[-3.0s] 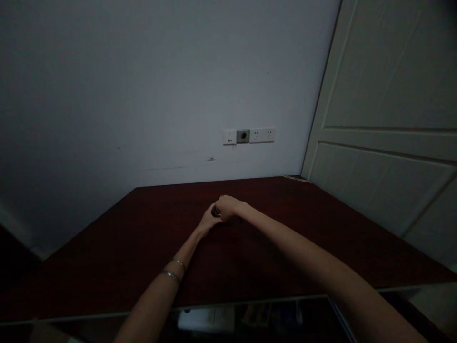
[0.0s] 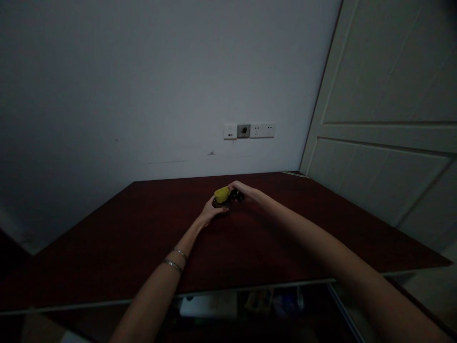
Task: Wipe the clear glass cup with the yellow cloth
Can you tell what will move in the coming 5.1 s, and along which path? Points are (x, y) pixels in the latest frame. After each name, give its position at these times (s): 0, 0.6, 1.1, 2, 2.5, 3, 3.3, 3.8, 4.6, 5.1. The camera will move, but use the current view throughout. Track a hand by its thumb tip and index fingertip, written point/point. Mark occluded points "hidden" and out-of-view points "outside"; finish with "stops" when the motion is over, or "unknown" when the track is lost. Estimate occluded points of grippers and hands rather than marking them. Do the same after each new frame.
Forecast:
yellow cloth with dark backing: (225, 194) (226, 198) (225, 203) (227, 204) (238, 192) (248, 180) (243, 192) (246, 189) (227, 196) (225, 205)
left hand: (228, 210)/(223, 195) (226, 210)/(226, 197) (225, 215)/(228, 199) (225, 215)/(226, 199) (225, 213)/(225, 199) (228, 210)/(225, 198) (225, 203)/(224, 199) (210, 188)/(224, 191) (211, 191)/(224, 198) (218, 195)/(229, 205)
right hand: (229, 192)/(227, 198) (235, 199)/(221, 198) (230, 204)/(225, 209) (232, 213)/(229, 209) unknown

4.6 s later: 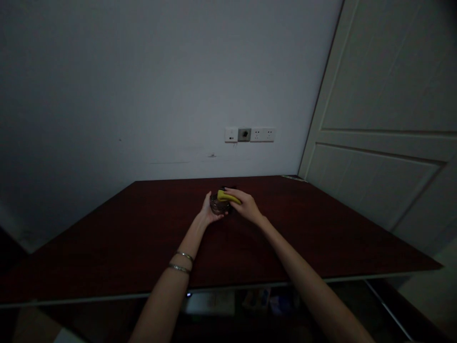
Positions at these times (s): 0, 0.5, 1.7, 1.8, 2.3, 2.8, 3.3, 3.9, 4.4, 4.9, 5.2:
yellow cloth with dark backing: (228, 197) (226, 206) (221, 203) (220, 204) (223, 199) (228, 188) (226, 204) (224, 205) (223, 209) (223, 204) (229, 187)
left hand: (212, 192)/(225, 199) (219, 196)/(229, 206) (214, 193)/(220, 196) (214, 193)/(219, 196) (215, 193)/(223, 196) (216, 194)/(228, 199) (221, 198)/(231, 206) (219, 198)/(229, 205) (217, 196)/(222, 202) unknown
right hand: (231, 202)/(225, 193) (233, 212)/(224, 211) (224, 210)/(223, 206) (223, 207)/(223, 206) (228, 199)/(225, 200) (237, 194)/(225, 188) (233, 208)/(225, 209) (231, 206)/(222, 208) (227, 218)/(225, 212) (224, 210)/(223, 210) (232, 192)/(226, 188)

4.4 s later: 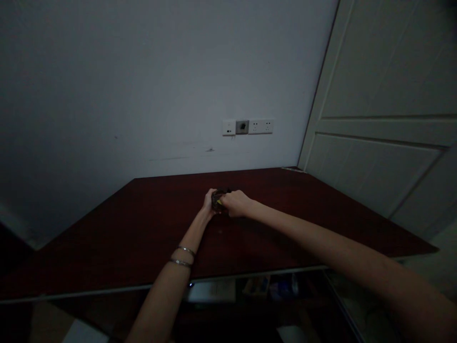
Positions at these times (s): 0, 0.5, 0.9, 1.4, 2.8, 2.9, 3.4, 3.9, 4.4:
yellow cloth with dark backing: (222, 202) (221, 198) (227, 180) (225, 203) (241, 181) (241, 186) (235, 192) (233, 186) (234, 184)
right hand: (226, 210)/(224, 205) (223, 203)/(222, 203) (230, 185)/(224, 181) (231, 205)/(221, 206) (241, 187)/(237, 181) (242, 191)/(238, 184) (232, 193)/(232, 190) (234, 192)/(232, 180) (239, 188)/(230, 176)

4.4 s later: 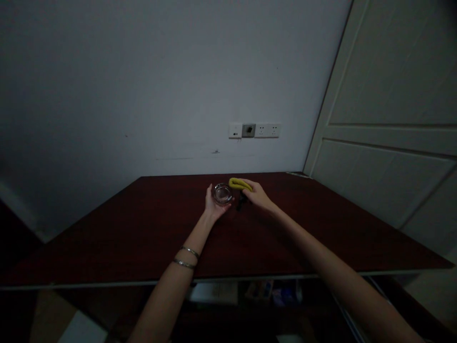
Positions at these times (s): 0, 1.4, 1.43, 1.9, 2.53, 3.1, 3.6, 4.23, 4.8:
clear glass cup: (222, 194) (221, 195) (221, 195) (224, 197) (224, 197) (225, 201) (228, 204) (225, 201) (224, 201)
yellow cloth with dark backing: (239, 186) (224, 198) (224, 199) (227, 200) (240, 190) (224, 202) (227, 205) (224, 204) (246, 183)
left hand: (213, 185)/(227, 188) (216, 187)/(223, 185) (216, 187)/(223, 185) (219, 190)/(227, 187) (219, 187)/(228, 190) (224, 192)/(226, 196) (225, 194)/(228, 201) (223, 191)/(227, 197) (218, 191)/(229, 195)
right hand: (244, 190)/(236, 178) (232, 207)/(221, 196) (231, 208)/(220, 196) (226, 209)/(222, 208) (245, 196)/(240, 190) (234, 214)/(222, 201) (233, 213)/(224, 205) (229, 210)/(227, 208) (249, 189)/(246, 179)

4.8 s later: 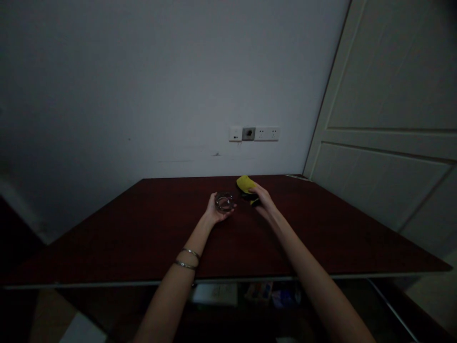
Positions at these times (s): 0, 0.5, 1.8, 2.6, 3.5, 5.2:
yellow cloth with dark backing: (246, 186) (241, 186) (227, 192) (225, 204) (244, 198) (228, 202)
left hand: (219, 193)/(230, 198) (217, 194)/(232, 200) (220, 194)/(231, 199) (216, 195)/(224, 194) (212, 191)/(224, 192) (212, 196)/(217, 195)
right hand: (249, 191)/(246, 181) (244, 190)/(238, 181) (237, 203)/(223, 191) (237, 216)/(222, 205) (246, 201)/(243, 192) (232, 219)/(223, 202)

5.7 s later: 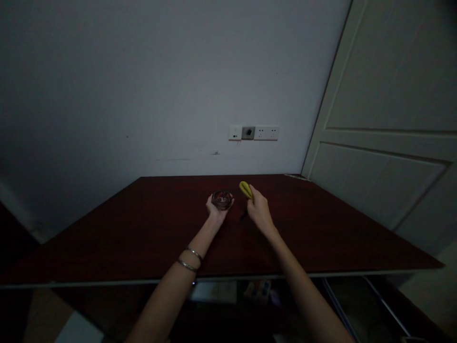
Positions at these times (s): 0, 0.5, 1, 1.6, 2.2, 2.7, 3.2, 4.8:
clear glass cup: (222, 200) (224, 198) (227, 199) (222, 201) (222, 200) (222, 200) (234, 195) (234, 195)
yellow cloth with dark backing: (246, 191) (241, 193) (237, 195) (230, 198) (219, 203) (245, 195) hidden (234, 188)
left hand: (214, 195)/(221, 192) (215, 193)/(223, 191) (219, 194)/(224, 192) (214, 194)/(220, 194) (213, 194)/(219, 197) (213, 193)/(220, 192) (227, 191)/(231, 188) (241, 205)/(230, 188)

